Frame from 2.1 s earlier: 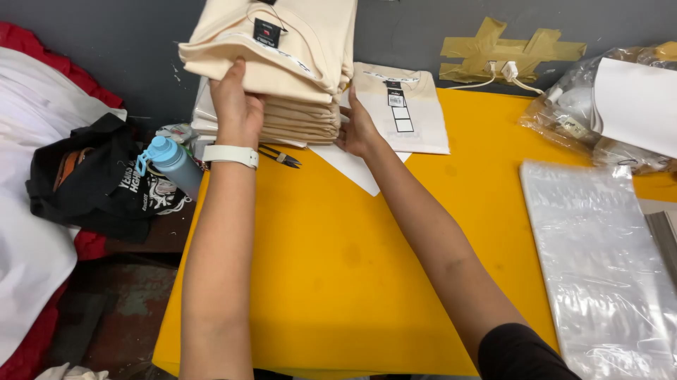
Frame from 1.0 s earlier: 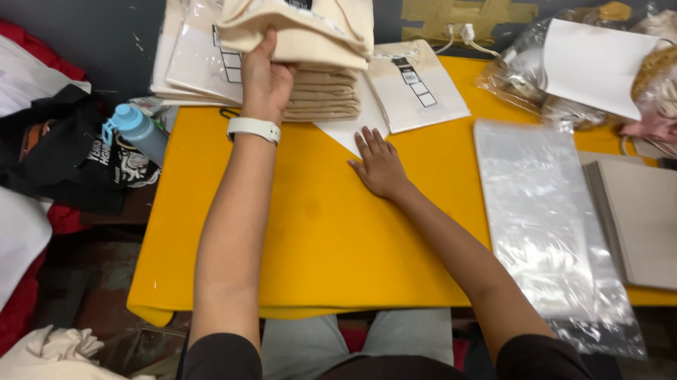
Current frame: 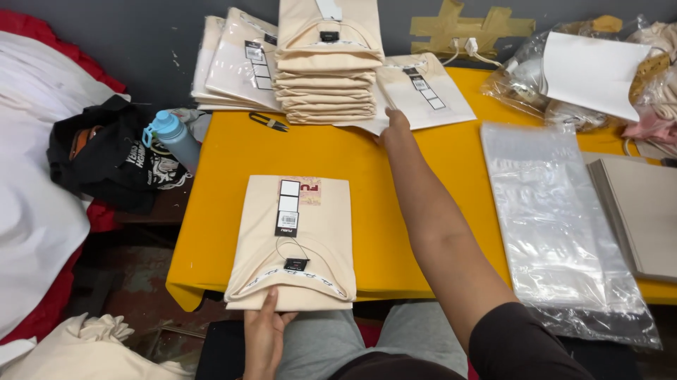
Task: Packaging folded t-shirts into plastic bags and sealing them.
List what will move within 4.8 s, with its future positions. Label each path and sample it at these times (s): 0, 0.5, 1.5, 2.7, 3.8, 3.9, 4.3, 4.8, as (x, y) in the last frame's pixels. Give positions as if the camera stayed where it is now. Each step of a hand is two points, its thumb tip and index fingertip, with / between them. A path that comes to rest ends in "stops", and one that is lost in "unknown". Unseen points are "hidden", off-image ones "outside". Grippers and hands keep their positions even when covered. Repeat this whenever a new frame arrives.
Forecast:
folded cream t-shirt with tags: (293, 241) (302, 236) (394, 226) (394, 226) (397, 234) (405, 232) (455, 234) (413, 221)
stack of white paper sheets: (370, 122) (400, 146) (485, 122) (469, 139) stops
folded white wrapping paper: hidden hidden hidden (436, 178) (216, 208) (242, 187) (306, 183) (318, 202)
left hand: (273, 290)/(266, 273) (284, 287)/(272, 268) (468, 339)/(482, 334) (394, 179)/(328, 130) (267, 174)/(274, 157) (293, 169)/(300, 149) (357, 201)/(350, 176) (341, 197)/(349, 178)
right hand: (384, 106)/(388, 115) (419, 159)/(421, 144) (507, 149)/(524, 147) (469, 98)/(464, 86) (413, 205)/(421, 192) (421, 207)/(425, 183) (485, 213)/(480, 186) (438, 194)/(422, 170)

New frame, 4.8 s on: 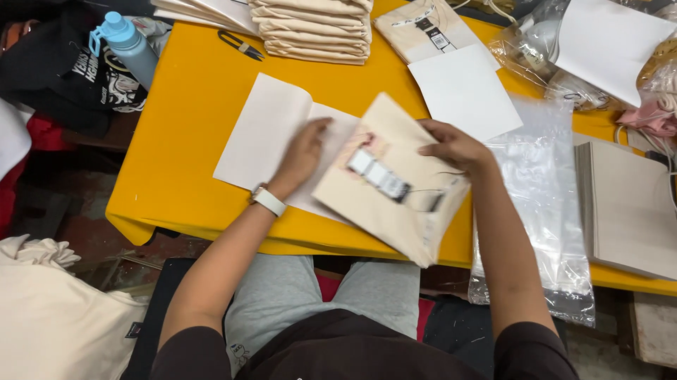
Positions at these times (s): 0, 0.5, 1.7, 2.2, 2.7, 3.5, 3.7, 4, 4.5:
folded cream t-shirt with tags: (391, 177) (370, 175) (358, 178) (371, 176) stops
folded white wrapping paper: (291, 142) (283, 144) (315, 129) (342, 137) (341, 166) (347, 173) (347, 173) (338, 168) (348, 165)
left hand: (319, 143)/(330, 122) (260, 156)/(227, 124) (307, 133)/(313, 125) (345, 158)/(345, 151) (377, 192)/(379, 180) (338, 186)/(342, 176) (340, 185)/(344, 173) (307, 128)/(319, 113) (323, 132)/(321, 108)
right hand: (424, 154)/(411, 126) (385, 143)/(366, 122) (368, 140)/(351, 114) (369, 169)/(369, 152) (377, 153)/(378, 142) (369, 158)/(360, 140) (348, 189)/(344, 145) (342, 200)/(343, 145) (347, 194)/(347, 144)

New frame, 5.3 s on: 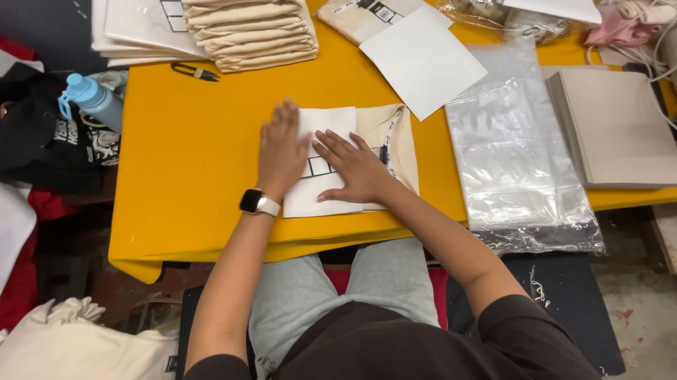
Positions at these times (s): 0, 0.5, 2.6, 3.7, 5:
folded cream t-shirt with tags: (349, 160) (349, 160) (349, 160) (346, 166) (338, 178)
folded white wrapping paper: (319, 161) (319, 161) (319, 161) (320, 146) (308, 171)
clear plastic bag: hidden hidden (288, 61) (188, 135) (193, 125)
left hand: (308, 138)/(300, 117) (317, 137)/(306, 114) (298, 89)/(282, 69) (262, 163)/(247, 150) (222, 132)/(224, 111)
right hand: (315, 203)/(311, 144) (356, 270)/(314, 229) (262, 18)/(264, 9) (351, 113)/(354, 101) (331, 137)/(319, 108)

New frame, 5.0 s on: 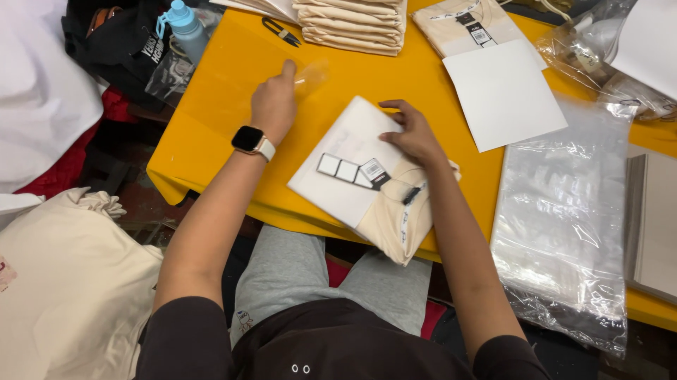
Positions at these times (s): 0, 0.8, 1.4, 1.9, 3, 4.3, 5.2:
folded cream t-shirt with tags: (372, 177) (353, 180) (365, 201) (341, 179) (341, 177) (354, 174) (346, 163)
folded white wrapping paper: (347, 160) (327, 163) (336, 188) (318, 158) (315, 150) (333, 150) (331, 141)
clear plastic bag: (259, 79) (253, 93) (267, 95) (262, 96) (289, 128) (329, 147) (328, 138)
left hand: (282, 95)/(292, 76) (278, 155)/(282, 148) (300, 134)/(303, 109) (289, 151)/(311, 143) (316, 212)/(318, 209) (354, 269)/(359, 265) (342, 248)/(345, 226)
right hand: (381, 136)/(381, 104) (359, 138)/(363, 90) (365, 157)/(371, 102) (349, 133)/(360, 79) (393, 132)/(394, 128) (394, 233)/(390, 186) (389, 221)/(389, 182)

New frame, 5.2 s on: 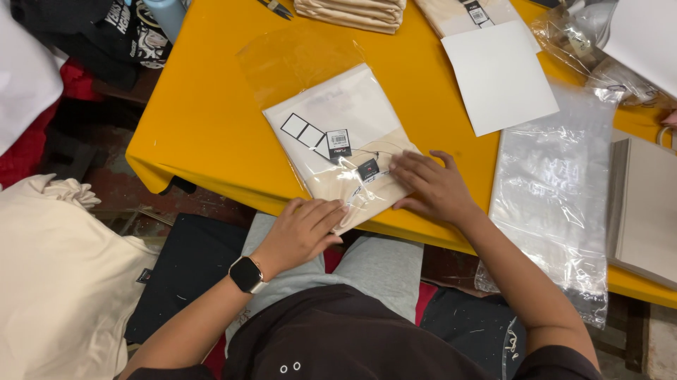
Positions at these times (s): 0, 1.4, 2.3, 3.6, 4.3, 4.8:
folded cream t-shirt with tags: (344, 148) (334, 151) (305, 152) (400, 82) (384, 153) (380, 143)
folded white wrapping paper: (329, 125) (315, 121) (272, 148) (345, 147) (370, 194) (363, 178)
clear plastic bag: (326, 121) (316, 128) (289, 150) (391, 97) (381, 173) (379, 148)
left hand: (343, 237)/(345, 215) (331, 241)/(336, 238) (275, 119)/(274, 79) (308, 93)/(288, 51) (358, 93)/(342, 81) (351, 70)/(342, 69)
right hand: (389, 208)/(390, 167) (407, 180)/(409, 162) (380, 235)/(359, 239) (518, 92)/(522, 80) (461, 93)/(456, 94) (468, 107)/(455, 110)

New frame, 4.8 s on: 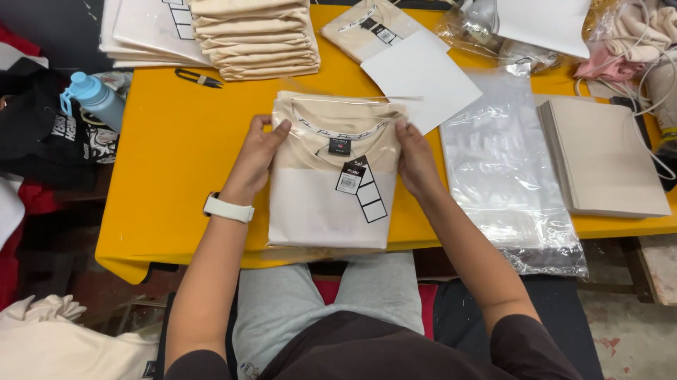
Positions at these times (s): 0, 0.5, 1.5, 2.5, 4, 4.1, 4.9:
folded cream t-shirt with tags: (334, 172) (338, 163) (354, 52) (345, 125) (337, 141) stops
folded white wrapping paper: (330, 208) (324, 213) hidden (341, 106) (328, 130) stops
clear plastic bag: (334, 177) (338, 168) (360, 55) (353, 148) (342, 165) (344, 166) (346, 162)
thin adhesive liner strip: hidden hidden hidden hidden (323, 245) (318, 244) (483, 359)
left hand: (286, 119)/(280, 119) (267, 135)/(265, 116) (262, 74)/(274, 77) (314, 181)/(313, 165) (333, 195)/(334, 161) (333, 195)/(334, 161) (330, 200)/(333, 163)
right hand: (399, 119)/(390, 125) (443, 111)/(443, 81) (430, 75)/(422, 66) (394, 169)/(397, 157) (330, 248)/(327, 243) (317, 244)/(314, 237) (474, 325)/(469, 323)

